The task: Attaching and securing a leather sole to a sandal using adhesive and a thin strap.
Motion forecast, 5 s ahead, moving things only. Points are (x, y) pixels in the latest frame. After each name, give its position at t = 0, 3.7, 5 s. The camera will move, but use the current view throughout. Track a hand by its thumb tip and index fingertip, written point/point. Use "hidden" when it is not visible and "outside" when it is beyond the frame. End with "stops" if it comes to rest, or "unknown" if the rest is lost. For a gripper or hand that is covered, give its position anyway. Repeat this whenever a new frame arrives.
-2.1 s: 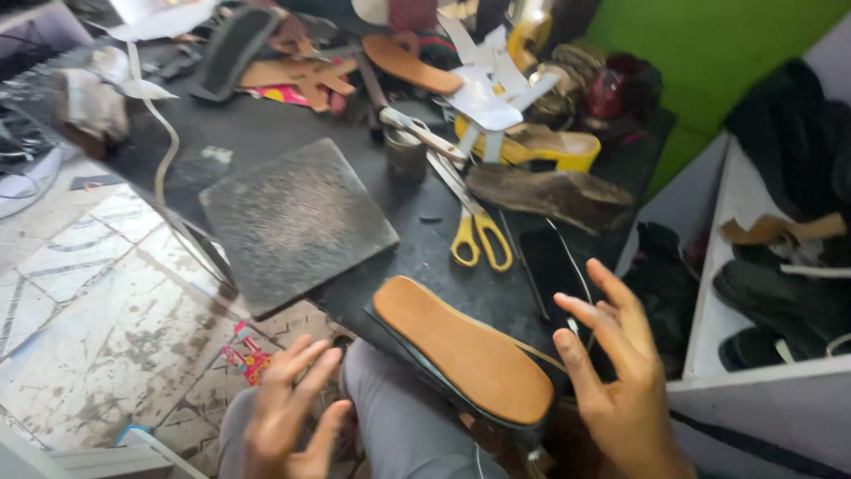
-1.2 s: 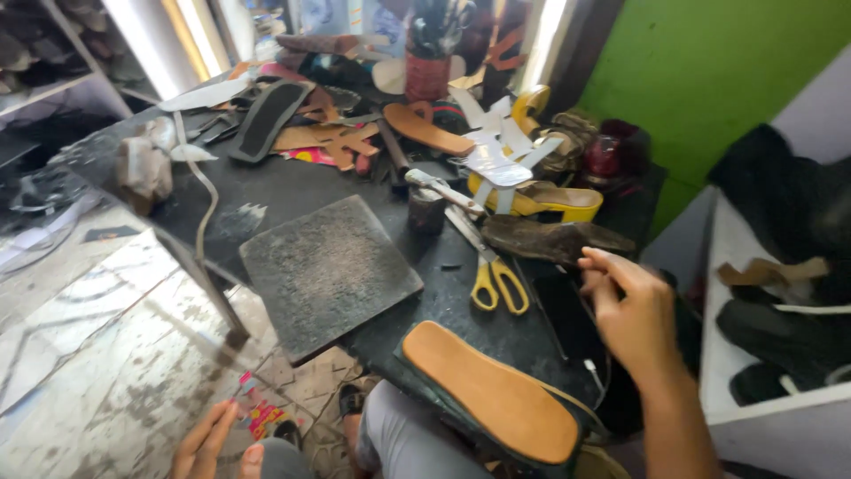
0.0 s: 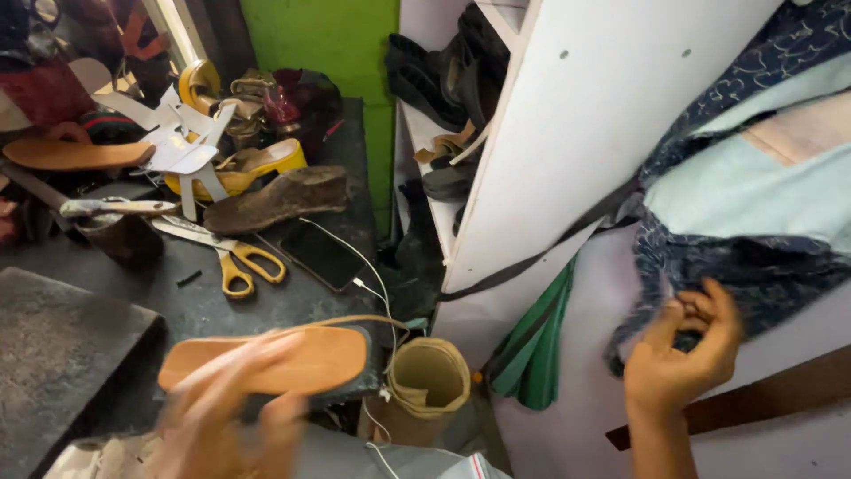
left hand: (289, 394)/(269, 348) (471, 437)/(485, 411) unknown

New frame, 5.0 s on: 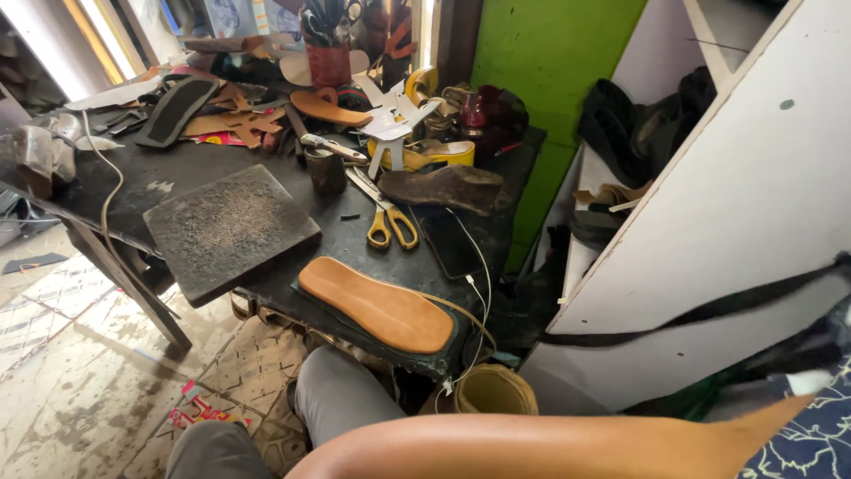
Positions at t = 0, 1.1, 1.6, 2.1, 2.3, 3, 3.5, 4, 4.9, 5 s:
tan leather sole: (376, 305) (376, 305) (376, 305) (376, 305) (376, 305) (377, 284) (373, 286) (374, 280) (383, 287) (383, 288)
thin tan strap: (448, 303) (448, 303) (448, 303) (448, 303) (448, 303) (430, 274) (422, 277) stops

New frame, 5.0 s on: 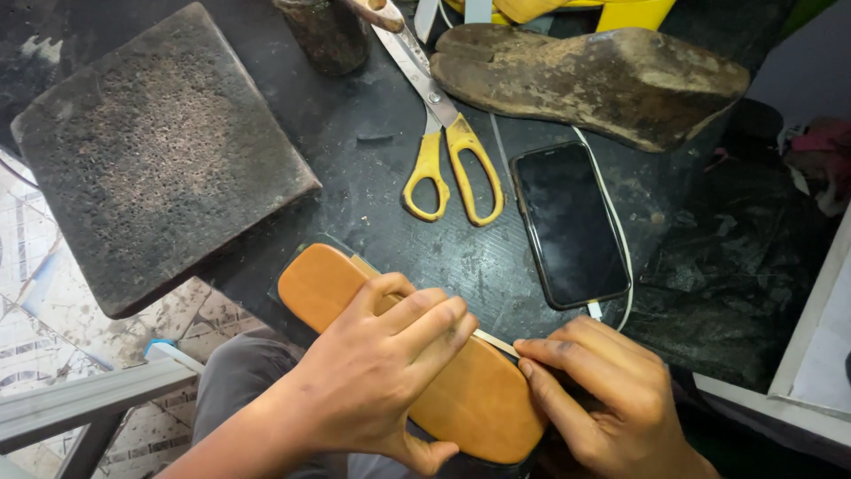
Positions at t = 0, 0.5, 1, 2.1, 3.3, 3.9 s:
thin tan strap: (497, 342) (502, 346) (504, 344) (509, 350) (513, 360) (523, 370)
left hand: (453, 441)/(466, 319) (474, 461)/(490, 336) (475, 454)/(493, 355) (468, 457)/(490, 366) (472, 421)/(491, 353) (482, 427)/(502, 342)
right hand: (527, 366)/(525, 345) (524, 365)/(524, 343) (530, 367)/(528, 345) (545, 382)/(541, 353) (550, 400)/(540, 362) (555, 400)/(556, 374)

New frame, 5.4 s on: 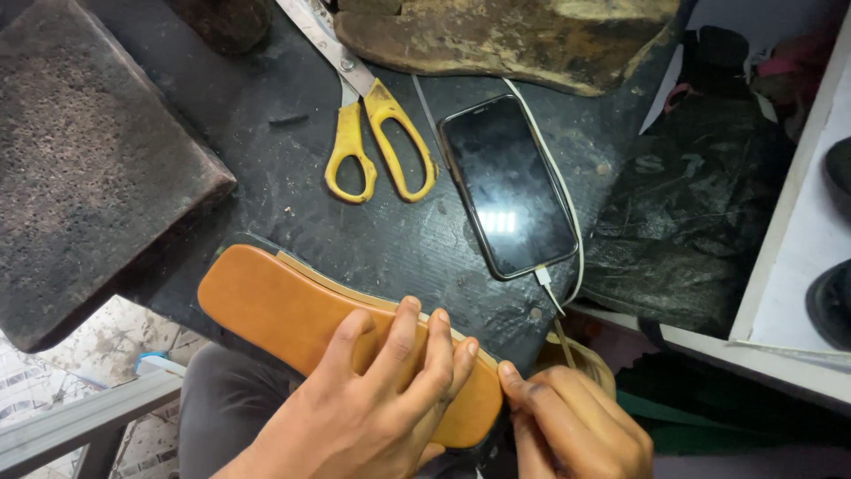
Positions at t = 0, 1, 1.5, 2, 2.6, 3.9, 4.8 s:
tan leather sole: (348, 343) (350, 340) (352, 360) (342, 377) (341, 375) (340, 371) (347, 376)
thin tan strap: (485, 358) (481, 354) (499, 358) (504, 363) (510, 373) (508, 390) (511, 405)
left hand: (441, 422)/(463, 337) (429, 430)/(452, 361) (464, 468)/(472, 363) outside/(476, 390) outside/(481, 396) (448, 463)/(476, 375) (455, 468)/(480, 380)
right hand: (521, 399)/(515, 379) (525, 410)/(497, 355) (527, 384)/(518, 370) (526, 375)/(526, 407) (526, 393)/(511, 414) (513, 438)/(492, 459) (485, 444)/(456, 451)

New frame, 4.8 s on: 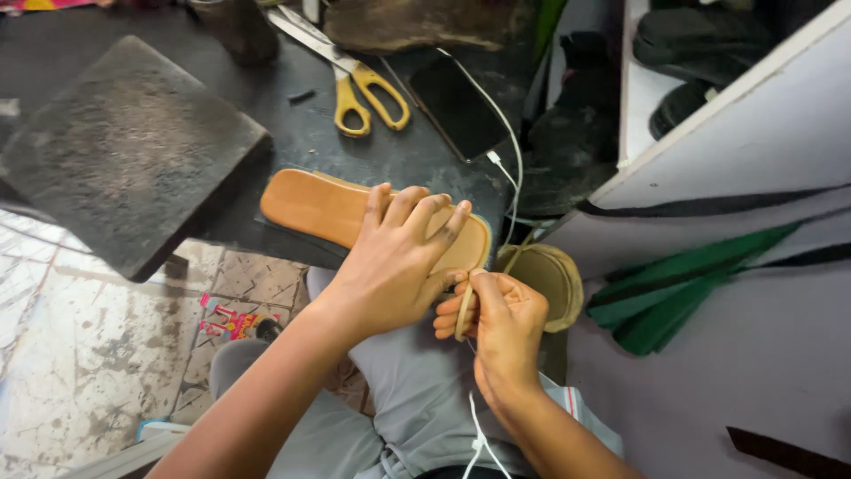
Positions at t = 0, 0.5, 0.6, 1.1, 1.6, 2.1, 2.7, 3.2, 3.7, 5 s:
tan leather sole: (374, 221) (375, 222) (373, 224) (371, 218) (356, 214) (354, 212) (352, 201) (356, 196) (353, 193) (347, 197)
thin tan strap: (488, 239) (478, 228) (474, 230) (476, 227) (472, 225) (472, 230) (470, 228) (470, 229) (470, 235) hidden
left hand: (458, 274)/(459, 201) (268, 182)/(247, 168) (276, 187)/(251, 172) (296, 191)/(260, 169) (352, 224)/(305, 156) (416, 274)/(401, 182) (422, 264)/(411, 176) (425, 257)/(411, 170) (421, 244)/(405, 169) (288, 209)/(239, 148)
right hand: (477, 272)/(459, 287) (471, 268)/(456, 284) (467, 267)/(455, 285) (467, 267)/(453, 285) (482, 263)/(467, 285) (480, 254)/(472, 290) (478, 253)/(472, 292) (463, 252)/(476, 280) (475, 247)/(482, 266) unknown

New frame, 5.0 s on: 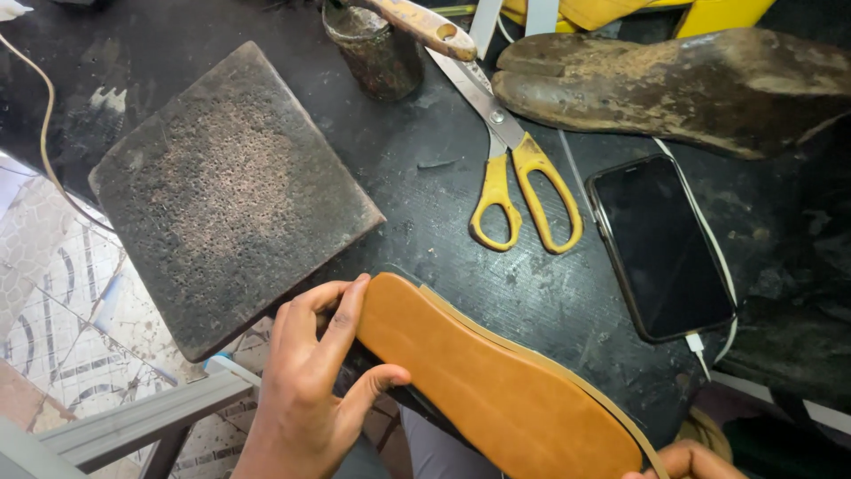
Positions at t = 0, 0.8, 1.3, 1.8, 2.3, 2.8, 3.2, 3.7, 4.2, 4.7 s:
tan leather sole: (492, 389) (493, 374) (501, 372) (509, 383) (500, 403) (490, 408) stops
thin tan strap: hidden hidden hidden hidden (586, 399) (581, 399) (577, 402) (575, 404) (585, 411) (592, 422)
left hand: (406, 372)/(361, 277) (417, 372)/(368, 269) (459, 417)/(468, 298) (480, 436)/(489, 322) (475, 446)/(487, 323) (455, 447)/(438, 298) (458, 446)/(439, 305) (455, 442)/(432, 295) (458, 444)/(428, 298) (452, 440)/(421, 303)

